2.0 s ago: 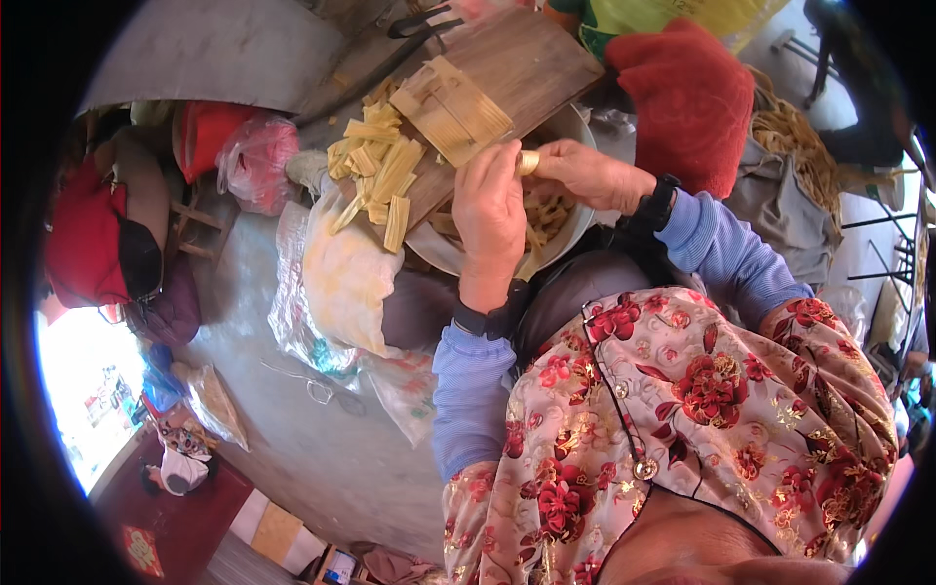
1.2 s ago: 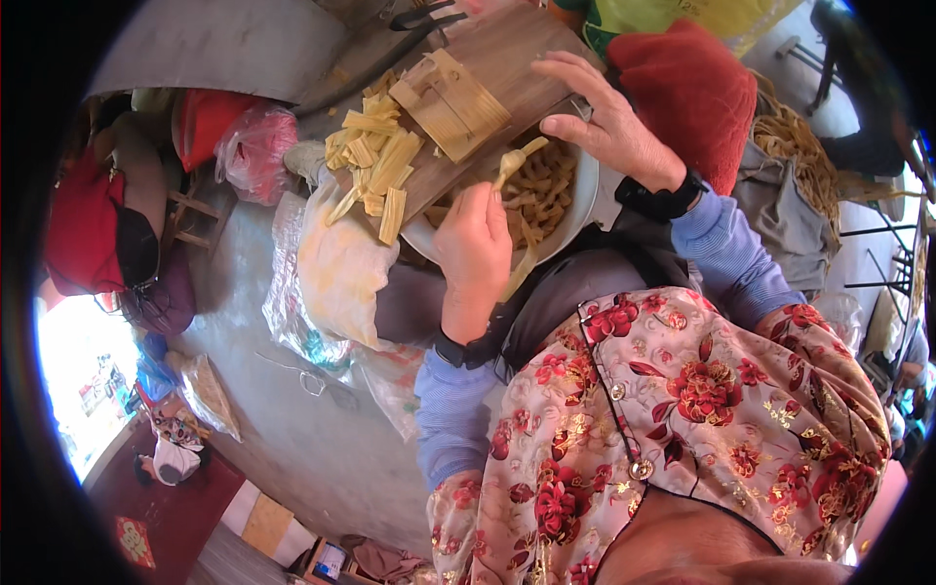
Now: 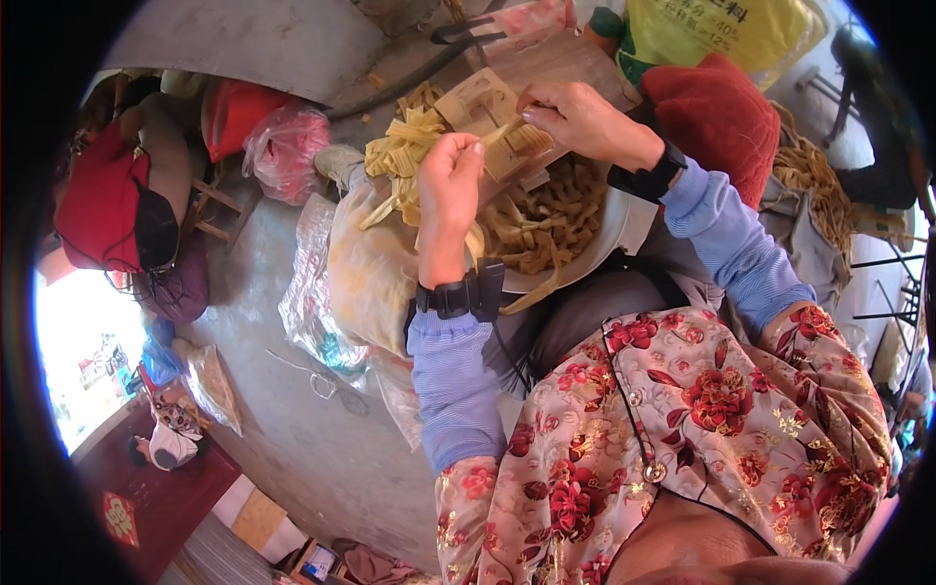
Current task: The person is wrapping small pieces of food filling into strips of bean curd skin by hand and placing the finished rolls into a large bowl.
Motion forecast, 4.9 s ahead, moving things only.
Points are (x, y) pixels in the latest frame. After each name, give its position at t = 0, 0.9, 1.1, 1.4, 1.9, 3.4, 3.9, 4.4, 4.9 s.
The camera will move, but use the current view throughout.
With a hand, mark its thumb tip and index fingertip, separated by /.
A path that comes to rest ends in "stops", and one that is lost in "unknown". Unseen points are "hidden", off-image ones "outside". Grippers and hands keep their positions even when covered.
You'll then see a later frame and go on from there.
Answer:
long yellow bean curd skin strip: (497, 136) (544, 186) (546, 243) (547, 163) (564, 185) (522, 166) (508, 154) (477, 144) (548, 185)
left hand: (477, 145)/(482, 145) (532, 195)/(539, 203) (525, 207)/(536, 208) (543, 181)/(557, 171) (550, 200)/(552, 182) (512, 175)/(521, 194) (486, 164)/(494, 162) (457, 156)/(451, 159) (517, 185)/(527, 191)
right hand: (529, 115)/(523, 110) (540, 160)/(533, 151) (552, 235)/(562, 252) (552, 166)/(557, 169) (558, 190)/(550, 198) (548, 165)/(542, 164) (538, 134)/(531, 135) (535, 126)/(530, 120) (554, 156)/(550, 155)

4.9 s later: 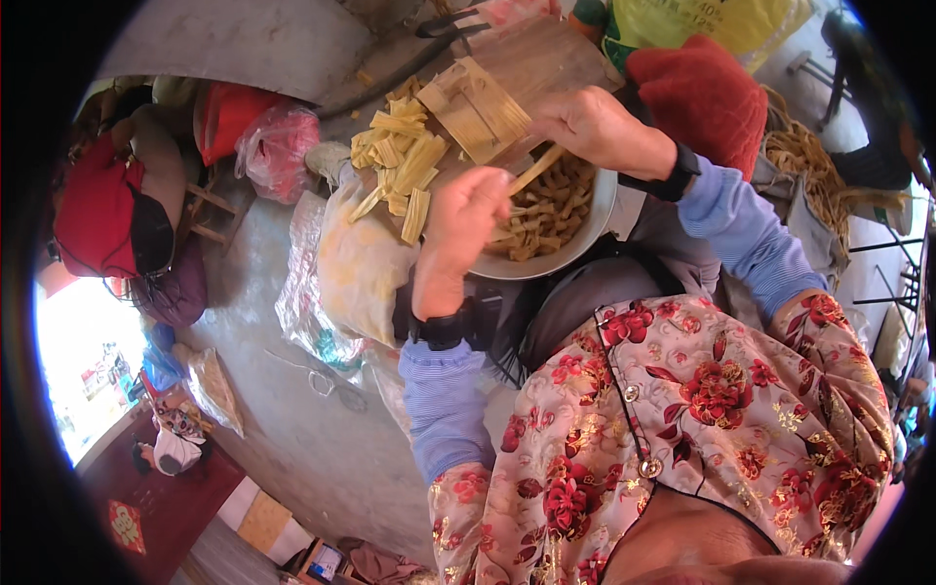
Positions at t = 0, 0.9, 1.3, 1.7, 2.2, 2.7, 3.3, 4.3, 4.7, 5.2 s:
long yellow bean curd skin strip: (532, 171) (538, 178) (557, 194) (550, 187) (537, 162) (525, 182) (539, 201) (494, 154) (555, 188) (523, 132)
left hand: (501, 173)/(511, 179) (542, 205)/(540, 202) (545, 203)/(545, 181) (546, 201)/(539, 180) (534, 168)/(526, 174) (511, 211)/(509, 201) (518, 240)/(521, 232) (468, 158)/(468, 161) (554, 216)/(557, 201) (526, 159)/(534, 150)
right hand: (536, 142)/(533, 142) (548, 169)/(550, 167) (553, 193)/(550, 216) (553, 177)/(530, 196) (547, 171)/(544, 169) (559, 154)/(545, 113) (562, 210)/(556, 199) (527, 132)/(525, 126) (540, 141)/(546, 138) (526, 141)/(526, 145)

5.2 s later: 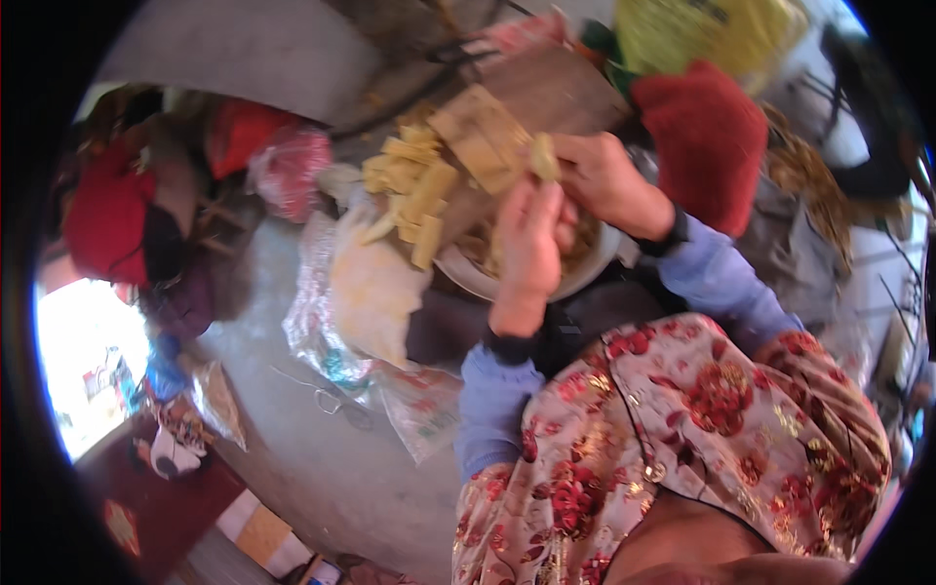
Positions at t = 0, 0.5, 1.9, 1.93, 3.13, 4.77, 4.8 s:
long yellow bean curd skin strip: (544, 158) (561, 192) (561, 208) (561, 208) (543, 217) (560, 195) (555, 191)
left hand: (547, 185)/(553, 176) (548, 208)/(547, 194) (549, 220)/(549, 204) (550, 220)/(550, 198) (543, 230)/(542, 224) (559, 211)/(556, 212) (555, 207)/(553, 209)
right hand: (547, 167)/(546, 171) (559, 200)/(554, 196) (551, 207)/(547, 217) (550, 205)/(540, 222) (575, 229)/(564, 218) (563, 206)/(554, 202) (564, 204)/(555, 200)

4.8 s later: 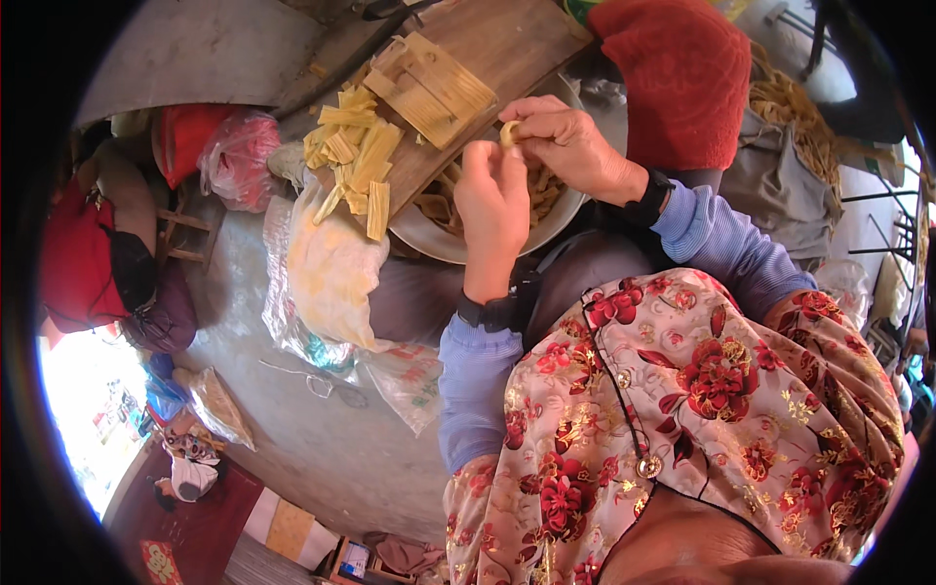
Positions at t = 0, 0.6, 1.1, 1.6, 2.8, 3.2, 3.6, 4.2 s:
long yellow bean curd skin strip: (509, 135) (509, 165) (500, 170) (452, 126) (531, 277) (508, 107) (523, 144) (494, 154)
left hand: (510, 152)/(509, 154) (495, 192)/(489, 188) (506, 195)/(510, 213) (430, 139)/(437, 137) (489, 196)/(502, 196) (526, 136)/(526, 110) (511, 155)/(514, 127) (507, 194)/(514, 207)
right hand: (521, 147)/(510, 144) (544, 166)/(512, 128) (538, 184)/(540, 166) (484, 103)/(481, 109) (542, 283)/(533, 278) (517, 111)/(513, 107) (513, 141)/(503, 154) (534, 120)/(522, 90)

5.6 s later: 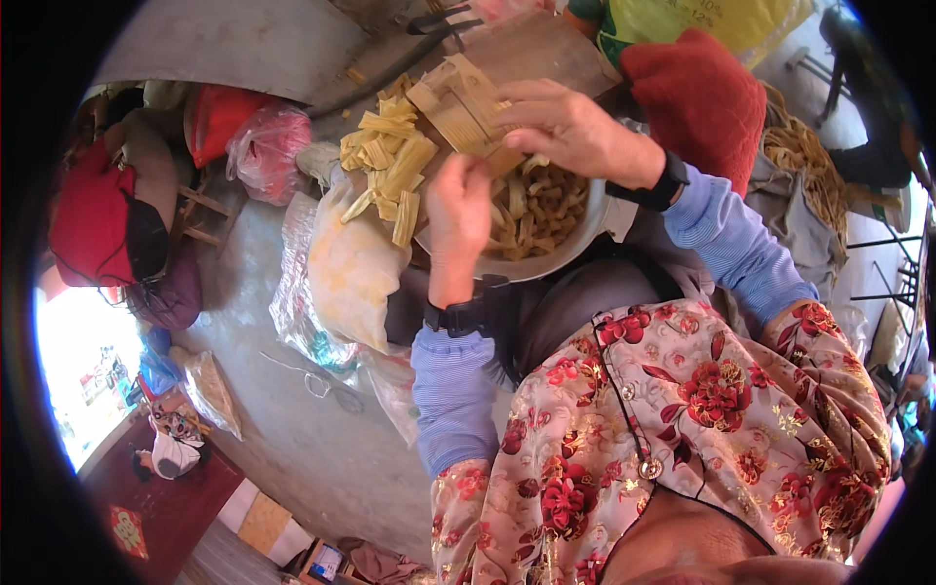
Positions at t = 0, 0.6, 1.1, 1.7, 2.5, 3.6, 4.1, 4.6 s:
long yellow bean curd skin strip: (494, 155) (559, 218) (546, 148) (535, 154) (560, 186) (540, 158) (538, 186) (516, 158)
left hand: (481, 160)/(485, 163) (501, 177)/(516, 166) (550, 179)/(553, 169) (527, 162)/(528, 155) (548, 190)/(565, 211) (547, 193)/(543, 193) (525, 193)/(529, 201) (491, 171)/(495, 165)
right hand: (514, 137)/(505, 121) (541, 217)/(543, 233) (547, 144)/(542, 131) (552, 158)/(547, 155) (566, 161)/(561, 162) (560, 170)/(546, 151) (565, 186)/(539, 163) (551, 147)/(538, 139)

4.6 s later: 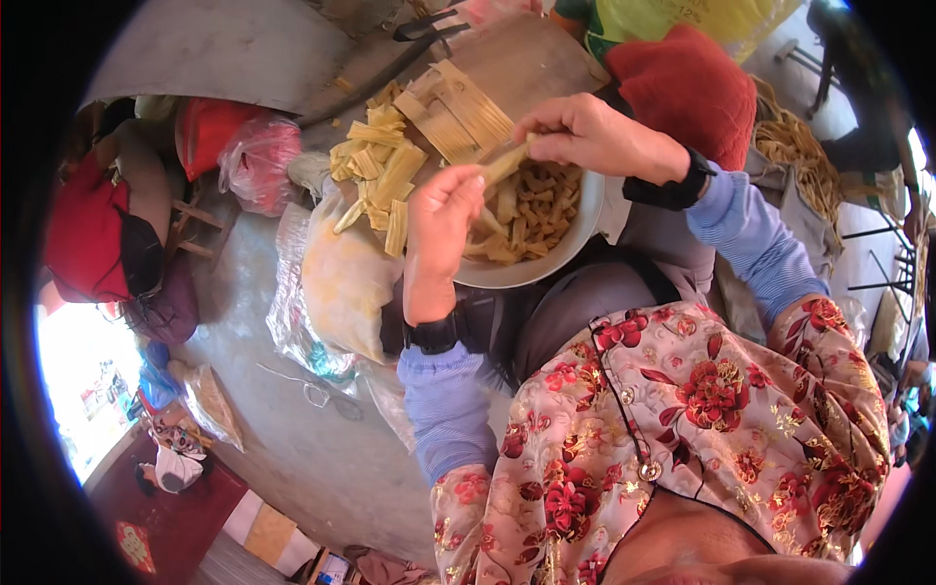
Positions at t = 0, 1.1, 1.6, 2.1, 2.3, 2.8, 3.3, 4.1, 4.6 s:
long yellow bean curd skin strip: (503, 165) (542, 179) (543, 147) (542, 189) (540, 186) (529, 165) (518, 199) (544, 203) (549, 192)
left hand: (478, 179)/(483, 173) (527, 202)/(543, 209) (554, 169)/(559, 161) (532, 208)/(534, 191) (521, 198)/(523, 175) (524, 169)/(517, 167) (519, 223)/(519, 215) (531, 219)/(528, 223) (528, 211)/(527, 215)
right hand: (537, 152)/(524, 145) (524, 138)/(536, 137) (539, 162)/(531, 155) (537, 190)/(540, 187) (526, 184)/(526, 204) (532, 182)/(524, 179) (561, 125)/(551, 96) (560, 211)/(552, 203) (566, 186)/(565, 167)

